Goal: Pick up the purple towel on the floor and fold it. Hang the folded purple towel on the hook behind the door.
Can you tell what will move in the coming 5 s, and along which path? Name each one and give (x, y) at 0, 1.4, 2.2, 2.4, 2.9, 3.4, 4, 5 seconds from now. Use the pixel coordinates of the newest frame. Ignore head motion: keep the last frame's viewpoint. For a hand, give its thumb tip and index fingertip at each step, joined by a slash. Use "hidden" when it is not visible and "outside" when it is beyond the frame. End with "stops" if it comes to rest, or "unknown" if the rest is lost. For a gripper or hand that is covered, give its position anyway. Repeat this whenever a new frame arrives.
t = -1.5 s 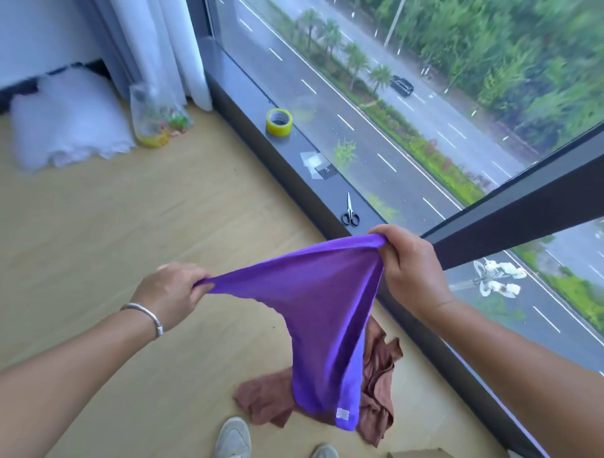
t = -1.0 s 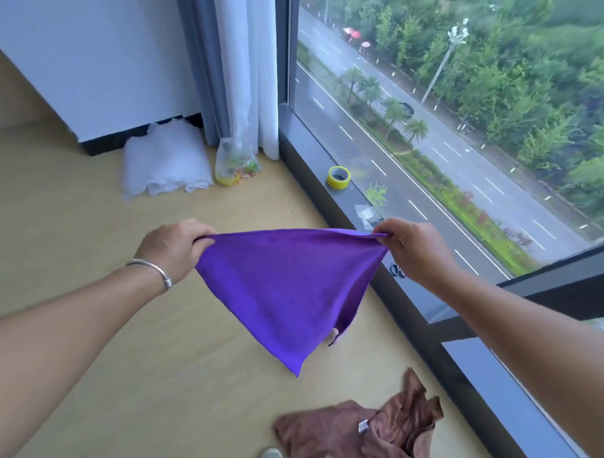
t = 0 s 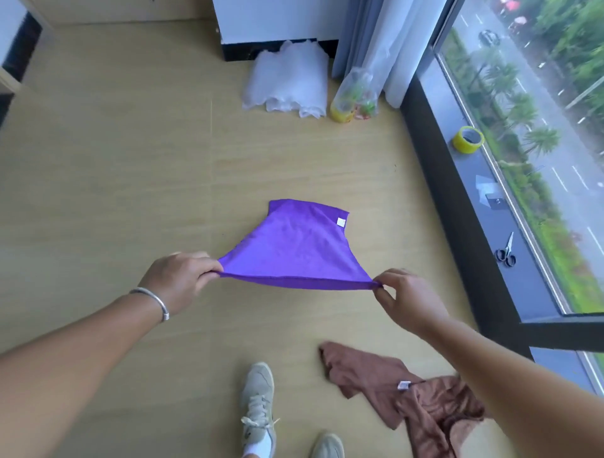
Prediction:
purple towel: (302, 247) (299, 279) (299, 243) (299, 243) (299, 241) (300, 226) (157, 19) hidden
left hand: (212, 274)/(219, 273) (275, 237)/(280, 225) (278, 260)/(282, 243) (269, 280)/(274, 263) (259, 263)/(253, 265) (243, 203)/(242, 205) outside unknown
right hand: (378, 286)/(373, 286) (340, 244)/(344, 237) (301, 260)/(305, 243) (304, 285)/(305, 266) (319, 281)/(318, 280) (361, 220)/(352, 211) outside unknown

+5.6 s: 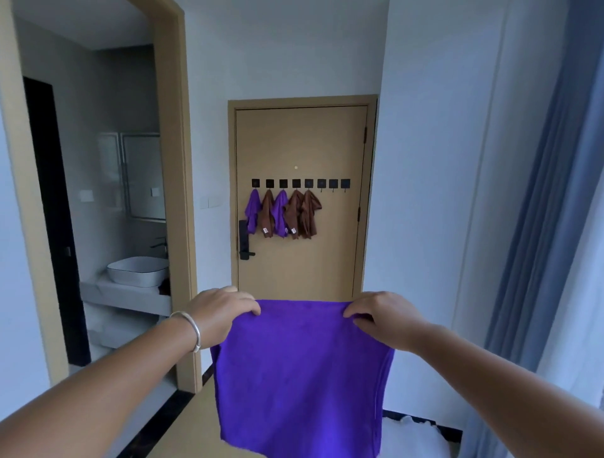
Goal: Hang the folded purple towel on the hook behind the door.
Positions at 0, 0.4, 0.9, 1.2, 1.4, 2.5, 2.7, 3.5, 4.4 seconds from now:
purple towel: (300, 376) (296, 310) (317, 265) (320, 248) (316, 243) (316, 215) (317, 212) (318, 204) (318, 206)
left hand: (225, 308)/(262, 307) (256, 262)/(263, 264) (284, 228)/(290, 232) (290, 220)/(298, 222) (289, 220)/(302, 220) (307, 199)/(311, 199) (308, 196)/(316, 195) (311, 193)/(316, 191) (313, 202)/(315, 201)
right hand: (357, 312)/(342, 313) (341, 260)/(327, 263) (346, 228)/(337, 233) (345, 222)/(339, 225) (343, 219)/(336, 223) (331, 200)/(323, 197) (332, 197)/(325, 194) (328, 192)/(326, 189) (325, 204)/(324, 198)

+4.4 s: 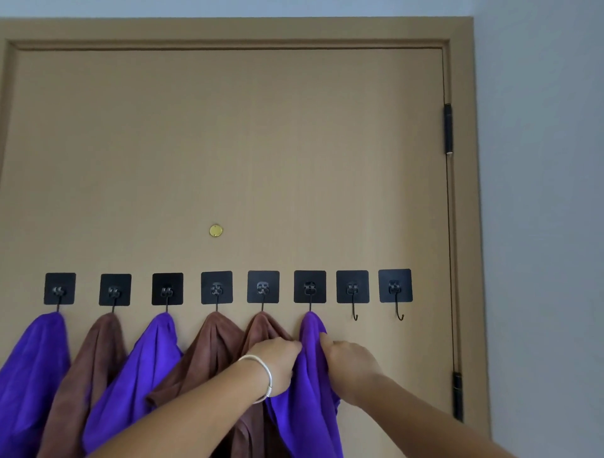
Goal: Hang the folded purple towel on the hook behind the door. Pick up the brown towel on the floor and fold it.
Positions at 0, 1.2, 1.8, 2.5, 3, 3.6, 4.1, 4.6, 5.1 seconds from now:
purple towel: (309, 392) (294, 378) hidden hidden hidden hidden hidden hidden hidden
left hand: (286, 364)/(292, 357) outside unknown
right hand: (333, 367)/(322, 340) outside unknown

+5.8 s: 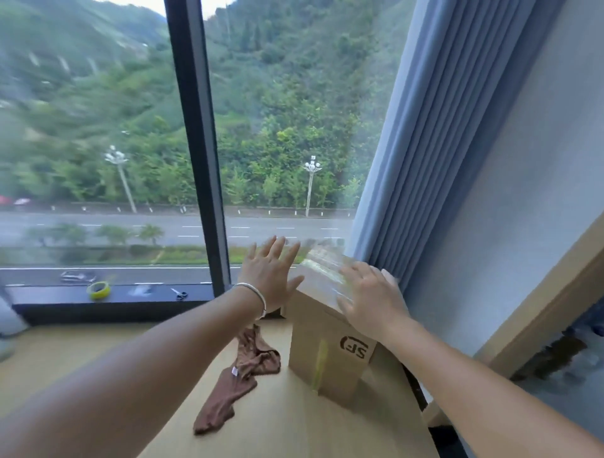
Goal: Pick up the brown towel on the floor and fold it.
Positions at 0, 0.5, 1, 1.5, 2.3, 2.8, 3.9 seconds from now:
brown towel with white tag: (225, 397) (225, 397) (225, 397) (225, 397) (224, 396) (215, 405) (204, 405)
left hand: (303, 272)/(297, 237) (225, 297)/(208, 271) (203, 350)/(189, 332) (222, 426)/(218, 415) (219, 399)/(217, 401) (196, 405)/(199, 402) (201, 381)/(201, 382)
right hand: (337, 293)/(338, 266) (270, 301)/(263, 281) (242, 341)/(240, 329) (256, 404)/(253, 395) (235, 388)/(229, 384) (224, 379)/(222, 377) (211, 385)/(211, 382)

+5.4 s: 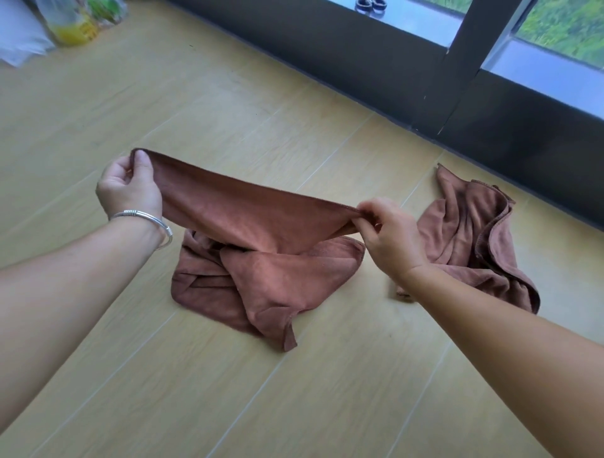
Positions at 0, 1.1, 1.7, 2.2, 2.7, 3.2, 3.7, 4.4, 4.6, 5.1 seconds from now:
brown towel with white tag: (264, 247) hidden hidden hidden outside (235, 450) outside (188, 365) (191, 367) (182, 369)

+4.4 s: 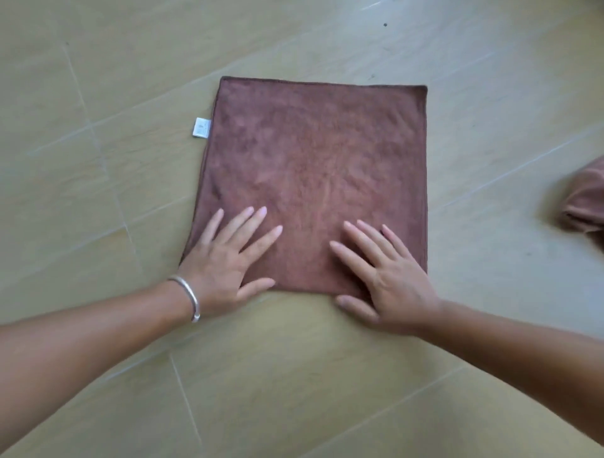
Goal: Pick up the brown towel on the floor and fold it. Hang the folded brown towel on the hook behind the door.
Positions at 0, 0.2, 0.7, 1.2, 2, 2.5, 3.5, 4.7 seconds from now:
left hand: (270, 277)/(274, 226) (248, 293)/(255, 247) (236, 281)/(230, 274) unknown
right hand: (337, 290)/(336, 237) (348, 302)/(339, 258) (362, 294)/(368, 291) unknown

